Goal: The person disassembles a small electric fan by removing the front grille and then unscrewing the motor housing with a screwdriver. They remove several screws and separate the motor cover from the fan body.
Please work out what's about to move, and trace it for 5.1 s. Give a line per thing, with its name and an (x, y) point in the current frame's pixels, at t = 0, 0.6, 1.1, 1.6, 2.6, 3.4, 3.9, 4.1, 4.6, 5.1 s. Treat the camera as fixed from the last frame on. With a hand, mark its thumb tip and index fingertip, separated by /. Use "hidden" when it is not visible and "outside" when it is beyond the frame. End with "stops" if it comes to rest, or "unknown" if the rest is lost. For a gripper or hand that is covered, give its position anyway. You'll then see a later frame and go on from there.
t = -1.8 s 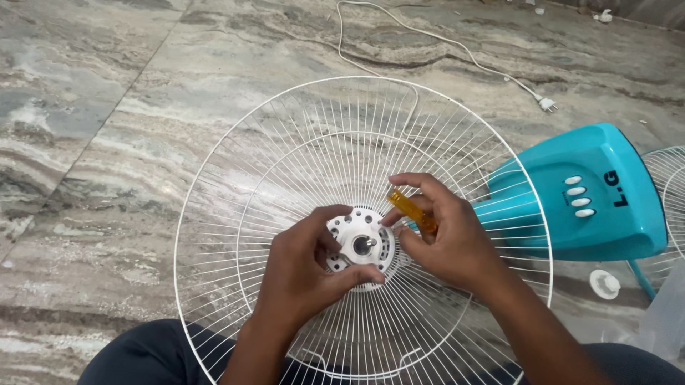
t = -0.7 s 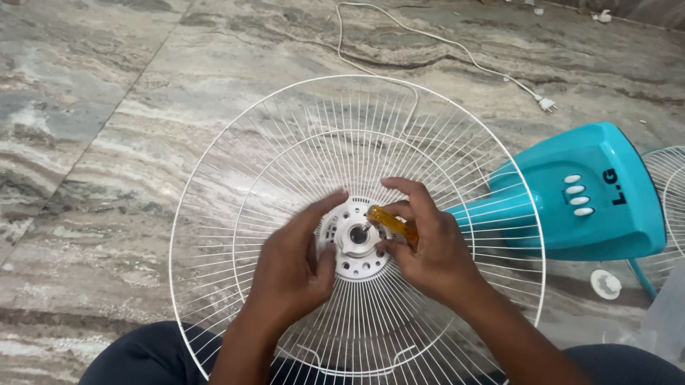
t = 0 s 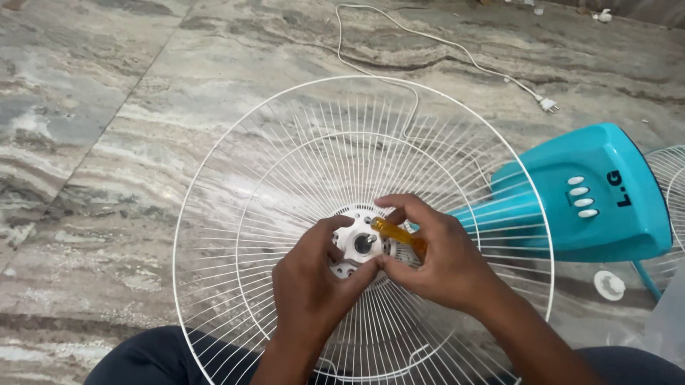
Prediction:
yellow-handled screwdriver: (400, 235) (403, 233) (409, 233) (408, 236) (423, 224) (420, 225) (419, 228) (425, 218) (442, 215) (568, 211)
white plastic ring lock nut: (363, 244) (364, 246) (367, 247) (368, 242) (366, 246) (366, 244) (365, 242) (368, 238) (393, 233) (533, 222)
left hand: (379, 262)/(346, 219) (376, 271)/(358, 218) (385, 274)/(344, 220) (372, 278)/(352, 226) (329, 229)/(338, 221) (311, 253)/(334, 226) (365, 270)/(362, 211) (364, 266)/(358, 211) (388, 263)/(369, 197) (491, 246)/(477, 183)
right hand: (377, 260)/(376, 203) (383, 257)/(380, 194) (388, 254)/(383, 193) (397, 248)/(392, 184) (406, 226)/(406, 187) (409, 233)/(399, 196) (388, 248)/(392, 203) (391, 234)/(394, 203) (409, 225)/(406, 214) (525, 213)/(520, 205)

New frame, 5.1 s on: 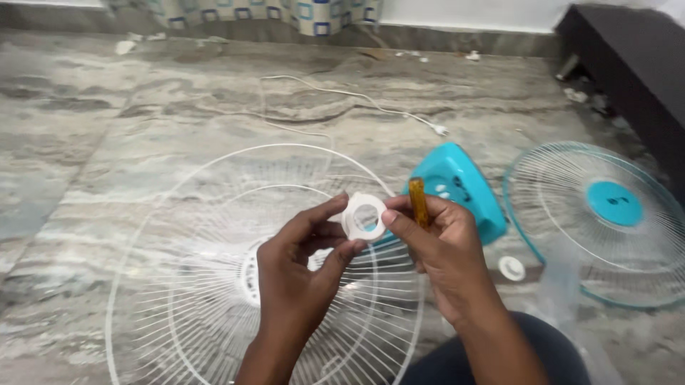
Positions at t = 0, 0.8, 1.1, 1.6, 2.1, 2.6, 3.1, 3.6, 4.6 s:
yellow-handled screwdriver: (420, 207) (621, 261) (556, 248) (541, 251) (530, 251) (657, 180) (451, 213) (447, 214) (470, 215)
white wire fan grille: (268, 274) (268, 274) (268, 274) (268, 274) (268, 274) (268, 274) (295, 256) (297, 255) (294, 232)
white plastic ring lock nut: (365, 218) (593, 248) (529, 248) (522, 257) (521, 262) (504, 268) stops
left hand: (363, 246)/(344, 196) (589, 272)/(594, 221) (532, 280)/(531, 241) (523, 271)/(502, 228) (522, 265)/(514, 229) (366, 265)/(363, 235) (134, 274)/(120, 265) (77, 275)/(150, 266) (132, 313)/(110, 252)
right hand: (387, 214)/(389, 209) (584, 260)/(585, 257) (534, 252)/(542, 253) (526, 256)/(535, 256) (519, 263)/(532, 253) (609, 177)/(603, 174) (424, 210)/(424, 214) (425, 213)/(419, 223) (455, 195)/(435, 205)

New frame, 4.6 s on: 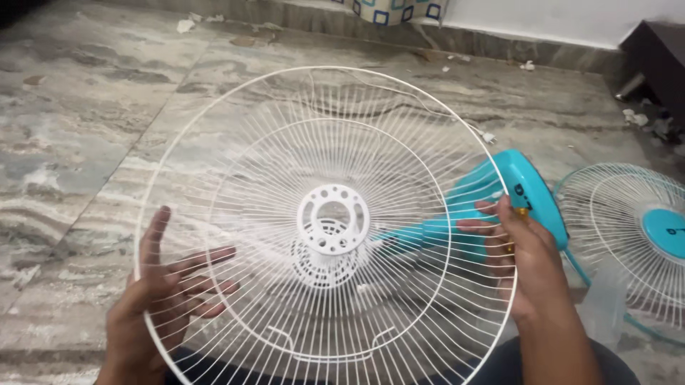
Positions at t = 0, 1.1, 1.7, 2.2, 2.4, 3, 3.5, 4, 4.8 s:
yellow-handled screwdriver: (518, 222) outside outside (612, 318) (628, 316) (539, 219) (388, 235) (356, 226) (337, 244)
white wire fan grille: (333, 219) (613, 157) (662, 213) (652, 224) (666, 222) (650, 216) (650, 216) (650, 216) hidden
left hand: (177, 276)/(160, 217) (425, 107)/(423, 108) (545, 228)/(532, 184) (546, 229)/(545, 184) (550, 229)/(549, 180) (325, 244)/(313, 214) (319, 284)/(292, 210) (321, 290)/(295, 214) (326, 298)/(298, 210)
right hand: (505, 200)/(480, 209) outside outside/(684, 296) (647, 307)/(635, 299) (654, 303)/(637, 290) (549, 191)/(540, 163) (379, 217)/(383, 205) (350, 229)/(361, 211) (337, 252)/(345, 229)

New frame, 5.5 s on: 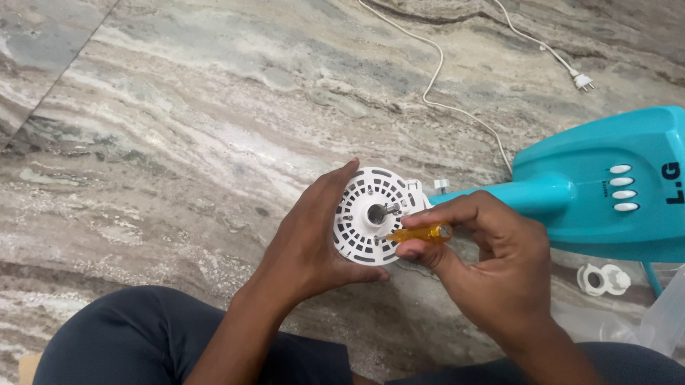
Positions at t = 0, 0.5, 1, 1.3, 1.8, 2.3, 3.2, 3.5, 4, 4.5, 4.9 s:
yellow-handled screwdriver: (415, 233) (414, 239) (406, 236) (411, 231) (400, 223) (399, 217) (395, 213) (398, 210) (401, 203) (395, 207) (398, 210)
left hand: (382, 281)/(356, 163) (383, 280)/(355, 162) (383, 283)/(354, 160) (385, 284)/(350, 156) (389, 251)/(390, 180) (373, 215)/(388, 199) (385, 228)/(378, 214) (384, 226)/(378, 212) (375, 218)/(389, 195) (384, 224)/(372, 210) (386, 226)/(374, 210)
right hand: (405, 248)/(418, 220) (415, 245)/(411, 228) (394, 263)/(403, 210) (407, 244)/(420, 201) (415, 233)/(407, 209) (409, 225)/(407, 199) (402, 231)/(420, 184) (397, 226)/(416, 190) (420, 202)/(412, 172) (402, 226)/(412, 181) (391, 229)/(407, 190)

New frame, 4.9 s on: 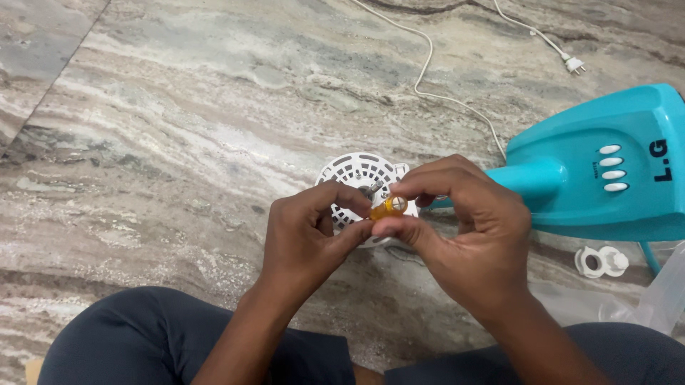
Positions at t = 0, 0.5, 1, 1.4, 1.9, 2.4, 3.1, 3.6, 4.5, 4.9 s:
yellow-handled screwdriver: (385, 209) (387, 202) (395, 202) (391, 197) (390, 200) (393, 197) (452, 189) (440, 199) (429, 180) (425, 207)
left hand: (376, 225)/(364, 209) (366, 219)/(374, 195) (374, 222)/(369, 200) (365, 217)/(374, 197) (374, 222)/(369, 197) (365, 214)/(375, 200) (368, 228)/(367, 216) (362, 228)/(363, 222) (354, 219)/(361, 222) (359, 212)/(352, 227)
right hand: (378, 228)/(391, 187) (394, 201)/(383, 164) (392, 212)/(398, 168) (400, 208)/(386, 169) (394, 210)/(389, 166) (402, 199)/(396, 165) (449, 167)/(452, 127) (429, 179)/(420, 150) (416, 184)/(408, 155) (383, 214)/(379, 211)

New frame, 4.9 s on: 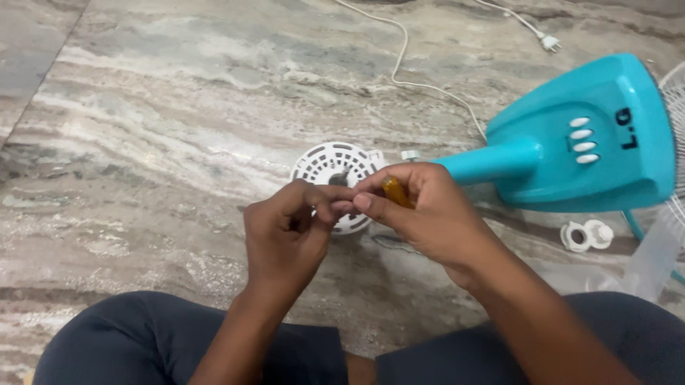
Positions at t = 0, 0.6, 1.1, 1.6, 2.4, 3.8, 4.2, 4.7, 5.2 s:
yellow-handled screwdriver: (396, 192) (418, 194) (394, 204) (375, 214) (390, 209) (422, 170) (462, 149) (437, 136) (353, 202)
small metal screw: (345, 203) (365, 216) hidden hidden hidden hidden hidden hidden hidden
left hand: (333, 203)/(327, 218) (358, 221)/(361, 207) (281, 205)/(284, 193) (227, 166)/(225, 160) (225, 188)/(225, 177) (227, 164)/(224, 155) (325, 217)/(303, 146) (342, 264)/(314, 159) (343, 286)/(323, 174)
right hand: (356, 202)/(354, 200) (365, 218)/(363, 192) (352, 211)/(346, 203) (427, 176)/(342, 204) (423, 177)/(362, 204) (434, 139)/(419, 153) (457, 113)/(457, 146) (441, 118)/(435, 126) (338, 217)/(345, 186)

